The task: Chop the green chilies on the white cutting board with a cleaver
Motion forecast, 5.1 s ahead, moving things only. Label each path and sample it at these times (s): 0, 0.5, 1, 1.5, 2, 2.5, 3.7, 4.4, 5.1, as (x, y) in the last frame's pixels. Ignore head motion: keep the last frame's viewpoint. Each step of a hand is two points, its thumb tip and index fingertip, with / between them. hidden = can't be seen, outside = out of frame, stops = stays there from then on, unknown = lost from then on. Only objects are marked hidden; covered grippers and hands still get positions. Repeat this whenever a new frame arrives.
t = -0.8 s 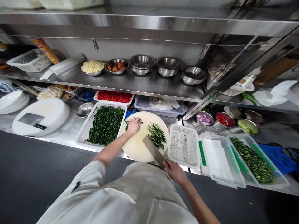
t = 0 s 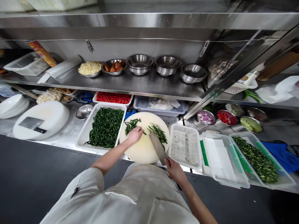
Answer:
steel cleaver: (158, 147) (158, 153) (156, 142) (158, 148) (156, 145) (154, 146) (156, 138) (156, 150) (159, 152)
green chili: (143, 132) (154, 153) (152, 148) hidden hidden hidden hidden hidden hidden
green chili: hidden hidden hidden (145, 139) (152, 149) hidden hidden hidden hidden
left hand: (141, 133)/(144, 132) (152, 154)/(154, 153) (142, 129)/(143, 128) (144, 139)/(147, 138) (150, 149)/(152, 149) (140, 129)/(142, 127) (145, 141)/(148, 141) (151, 153)/(153, 152) (151, 151)/(154, 150)
right hand: (166, 159)/(165, 163) (166, 163)/(166, 167) (162, 155)/(161, 159) (165, 159)/(164, 164) (162, 155)/(161, 158) (162, 157)/(163, 163) (160, 150)/(159, 154) (165, 162)/(166, 166) (167, 164)/(168, 167)

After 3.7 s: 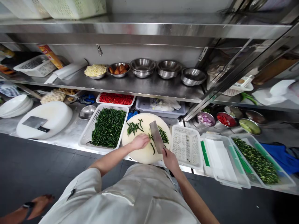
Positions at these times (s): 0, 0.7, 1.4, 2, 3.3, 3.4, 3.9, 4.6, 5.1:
steel cleaver: (157, 138) (157, 149) (160, 151) (155, 150) (154, 137) (155, 142) (155, 148) (155, 147) (158, 148)
left hand: (147, 141)/(149, 140) (152, 152)/(155, 151) (153, 150)/(155, 149) (141, 128)/(143, 126) (145, 136)/(145, 136) (141, 127)/(140, 127) (149, 151)/(152, 149) (149, 150)/(152, 149) (142, 141)/(144, 138)
right hand: (162, 149)/(161, 153) (167, 160)/(167, 165) (168, 163)/(169, 166) (164, 160)/(165, 165) (160, 148)/(159, 151) (162, 153)/(162, 157) (164, 160)/(164, 164) (161, 157)/(161, 159) (166, 158)/(166, 163)

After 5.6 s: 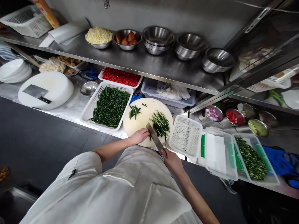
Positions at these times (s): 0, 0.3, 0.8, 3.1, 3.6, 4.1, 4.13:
steel cleaver: (155, 139) (157, 141) (158, 128) hidden hidden (155, 132) (155, 132)
left hand: (149, 136)/(151, 135) (148, 135)/(149, 135) (146, 124)/(149, 124) (145, 121)/(147, 123) (143, 146)/(145, 147) (142, 136)/(146, 137) (140, 132)/(144, 132)
right hand: (163, 150)/(163, 154) (164, 153)/(164, 155) (163, 141)/(161, 144) unknown

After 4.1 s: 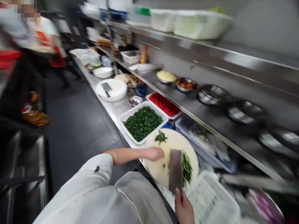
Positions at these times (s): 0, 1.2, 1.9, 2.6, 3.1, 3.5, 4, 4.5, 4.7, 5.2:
steel cleaver: (176, 171) (176, 180) (175, 175) (172, 166) (172, 179) (172, 176) (170, 169) (168, 179) (171, 175) (171, 168)
green chili: hidden hidden (165, 157) (166, 173) hidden hidden hidden hidden hidden hidden
green chili: hidden hidden hidden hidden (160, 145) (165, 168) hidden hidden hidden hidden
green chili: hidden hidden hidden hidden hidden hidden hidden (160, 143) (164, 161) (166, 173)
left hand: (160, 160)/(163, 162) (164, 140)/(165, 141) (163, 156)/(165, 157) (165, 171)/(167, 173) (160, 148)/(161, 148) (164, 165)/(165, 167) (165, 172)/(167, 174) (158, 142)/(159, 143) (162, 159)/(164, 160) (165, 171)/(166, 173)
right hand: (174, 192)/(172, 200) (179, 197)/(175, 201) (177, 194)/(174, 198) (174, 183)/(171, 186) (176, 200)/(172, 204) (175, 197)/(171, 202) (173, 187)/(171, 190) (173, 199)/(170, 205) (174, 196)/(172, 201) (173, 186)/(169, 189)

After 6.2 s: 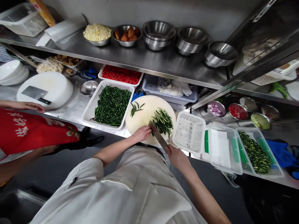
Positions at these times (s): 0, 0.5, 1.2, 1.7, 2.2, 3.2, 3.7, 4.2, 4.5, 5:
steel cleaver: (158, 136) (156, 133) (156, 134) (152, 139) (157, 132) (153, 135) (157, 136) (153, 137) (156, 134) (155, 126)
green chili: hidden hidden hidden hidden hidden hidden hidden (134, 111) (151, 134) (150, 132)
left hand: (151, 132)/(153, 132) (141, 114)/(142, 113) (151, 137)/(153, 136) (129, 114)/(133, 112) (135, 119)/(138, 117) (134, 116)/(137, 114) (151, 134)/(153, 134) (135, 114)/(137, 113) (148, 133)/(150, 132) (148, 130)/(150, 129)
right hand: (165, 147)/(166, 150) (163, 145)/(163, 149) (163, 146)/(163, 148) (162, 148)/(164, 154) (164, 144)/(164, 147) (162, 145)/(162, 150) (164, 146)/(164, 148) (163, 147)/(164, 152) (165, 146)/(166, 150) (160, 138)/(159, 141)

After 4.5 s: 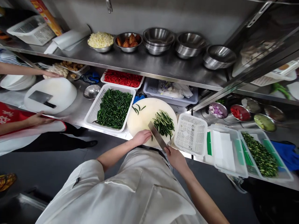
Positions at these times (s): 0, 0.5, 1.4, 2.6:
steel cleaver: (157, 136) (156, 129) (153, 129) (153, 127)
right hand: (166, 149)/(167, 153) (161, 141)/(161, 144) (161, 141)/(161, 144) (159, 138)/(159, 142)

